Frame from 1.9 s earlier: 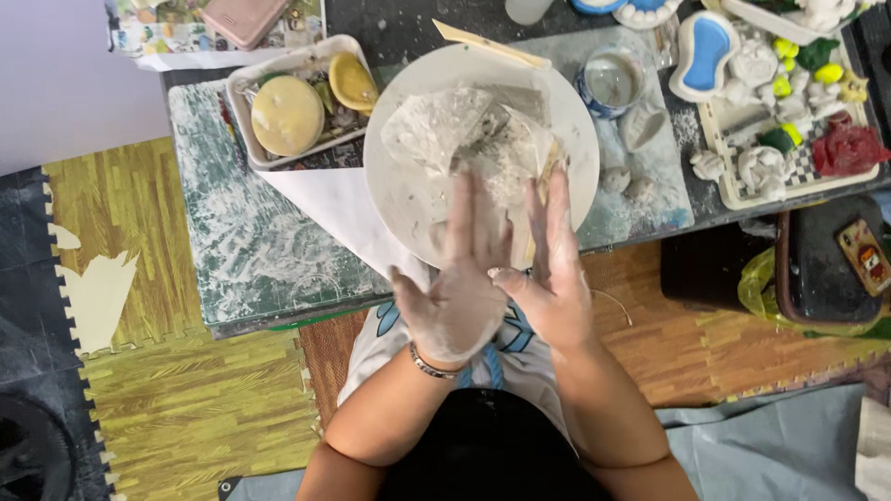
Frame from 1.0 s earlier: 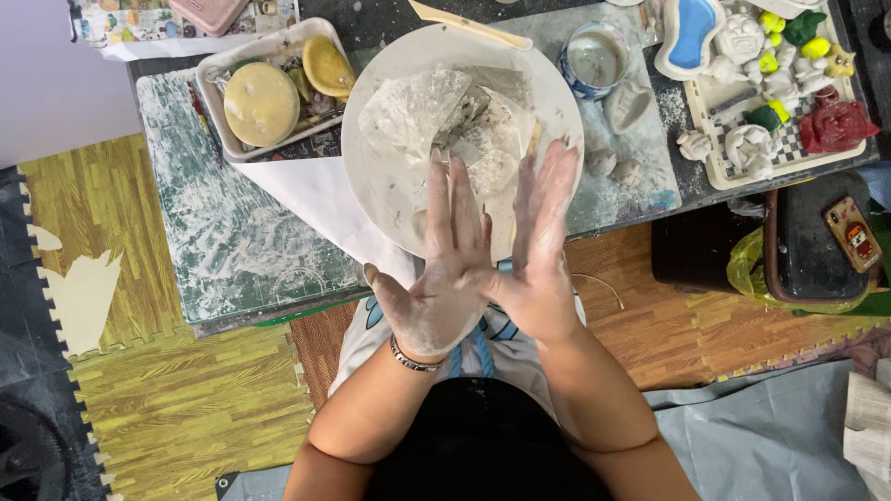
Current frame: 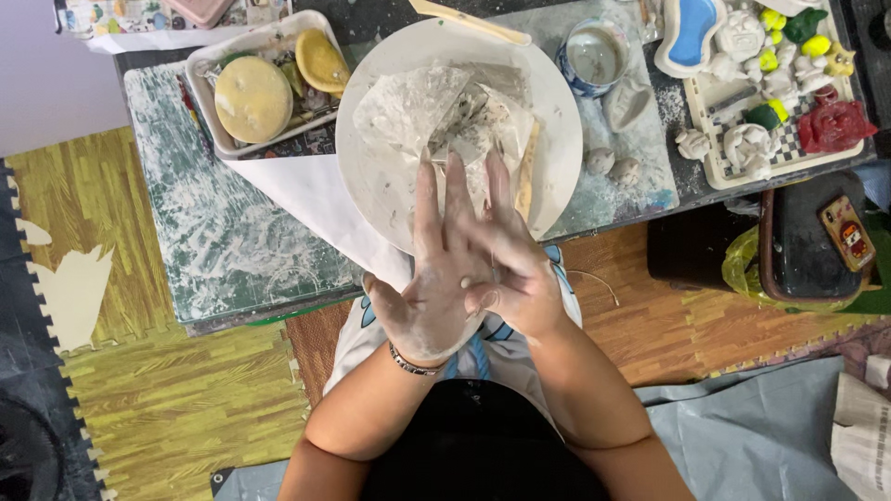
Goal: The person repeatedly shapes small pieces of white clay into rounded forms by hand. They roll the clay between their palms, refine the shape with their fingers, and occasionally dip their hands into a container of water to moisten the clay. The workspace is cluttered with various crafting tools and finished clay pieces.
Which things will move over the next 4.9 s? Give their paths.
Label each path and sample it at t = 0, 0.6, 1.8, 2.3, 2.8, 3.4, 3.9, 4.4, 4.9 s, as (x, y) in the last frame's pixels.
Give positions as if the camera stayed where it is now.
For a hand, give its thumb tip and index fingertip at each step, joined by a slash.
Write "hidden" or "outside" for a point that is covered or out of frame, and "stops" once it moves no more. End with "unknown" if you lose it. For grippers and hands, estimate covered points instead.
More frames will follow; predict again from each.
tiny piece of white clay: hidden hidden (467, 277) (459, 282) (465, 232) (430, 228) hidden hidden hidden
left hand: (360, 283)/(430, 166) (370, 291)/(445, 168) (371, 247)/(456, 179) (352, 248)/(432, 181) (426, 265)/(394, 213) (451, 265)/(410, 209) (451, 264)/(417, 208) (450, 268)/(423, 216) (449, 268)/(421, 216)
right hand: (465, 312)/(475, 216) (457, 283)/(485, 172) (456, 296)/(450, 257) (457, 285)/(458, 264) (477, 244)/(473, 219) (441, 234)/(428, 208) (439, 242)/(430, 205) (450, 260)/(433, 219) (450, 258)/(435, 220)

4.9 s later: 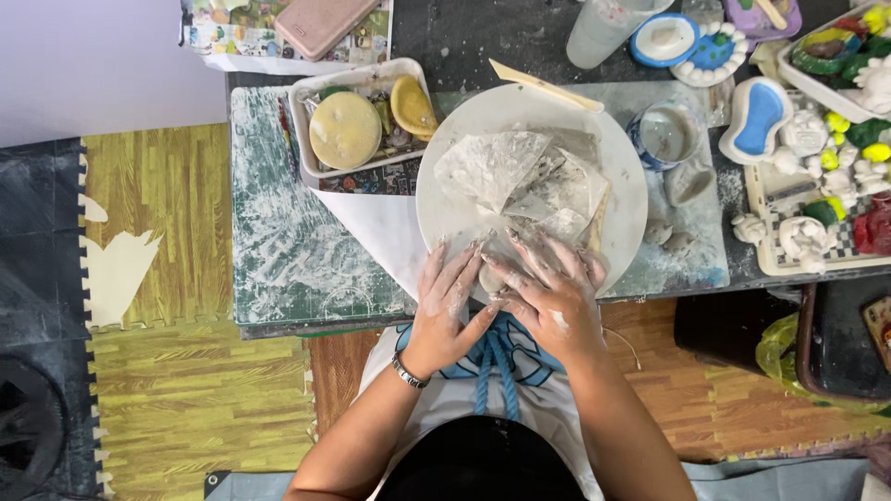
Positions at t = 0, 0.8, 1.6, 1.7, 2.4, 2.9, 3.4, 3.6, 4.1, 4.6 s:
left hand: (495, 307)/(477, 254) (500, 306)/(474, 253) (519, 307)/(526, 316) (519, 304)/(523, 316) (524, 306)/(516, 301) (523, 304)/(514, 301) (525, 302)/(517, 300) (521, 299)/(517, 297) (518, 294)/(520, 297) (500, 284)/(505, 286)
right hand: (498, 298)/(492, 261) (498, 277)/(495, 257) (521, 330)/(520, 290) (525, 329)/(529, 286) (532, 325)/(526, 289) (530, 322)/(527, 291) (531, 321)/(530, 293) (532, 317)/(531, 287) (526, 303)/(525, 276) (544, 279)/(550, 256)

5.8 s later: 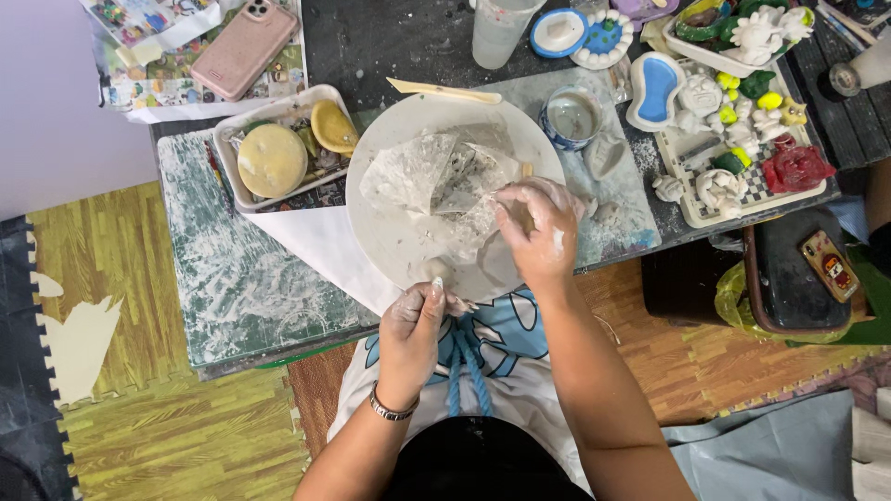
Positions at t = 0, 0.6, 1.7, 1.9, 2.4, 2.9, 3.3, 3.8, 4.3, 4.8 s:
left hand: (438, 290)/(453, 300) (449, 296)/(460, 315) (454, 297)/(464, 300) (460, 302)/(464, 300) (452, 292)/(462, 297) (464, 294)/(465, 303) (456, 325)/(493, 294) (418, 297)/(479, 306) (434, 288)/(474, 306) (435, 291)/(472, 307)
right hand: (499, 208)/(503, 194) (503, 208)/(503, 187) (498, 209)/(511, 199) (503, 206)/(509, 195) (508, 221)/(509, 198) (471, 324)/(468, 279) (468, 329)/(466, 300) (496, 351)/(508, 324) (499, 325)/(515, 307) (511, 305)/(511, 307)

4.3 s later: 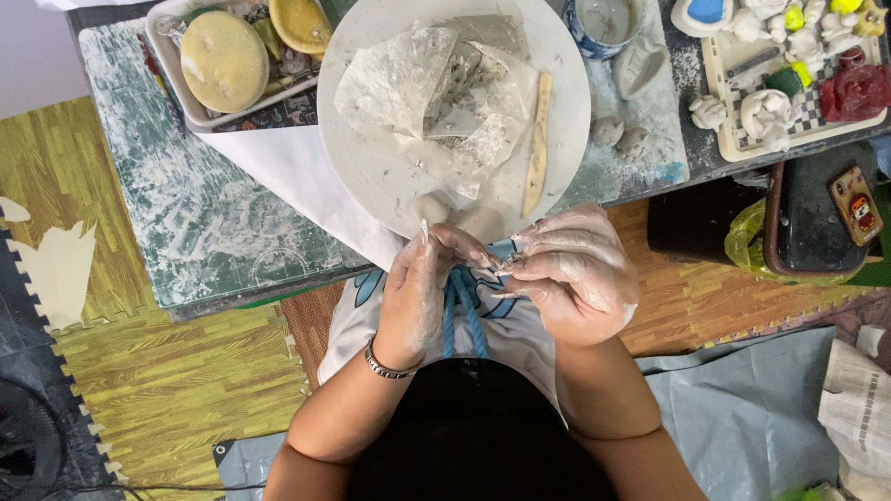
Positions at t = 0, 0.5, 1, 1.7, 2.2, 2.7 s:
tiny piece of white clay: (498, 270) (497, 267) (455, 242) hidden hidden hidden
left hand: (424, 237)/(470, 256) (425, 239)/(468, 257) (442, 258)/(475, 254) (446, 257)/(455, 244) (446, 258)/(454, 256) (432, 262)/(472, 256)
right hand: (500, 285)/(520, 265) (516, 263)/(514, 263) (466, 277)/(472, 243) (454, 282)/(451, 235) (486, 281)/(490, 213) (472, 282)/(476, 235)

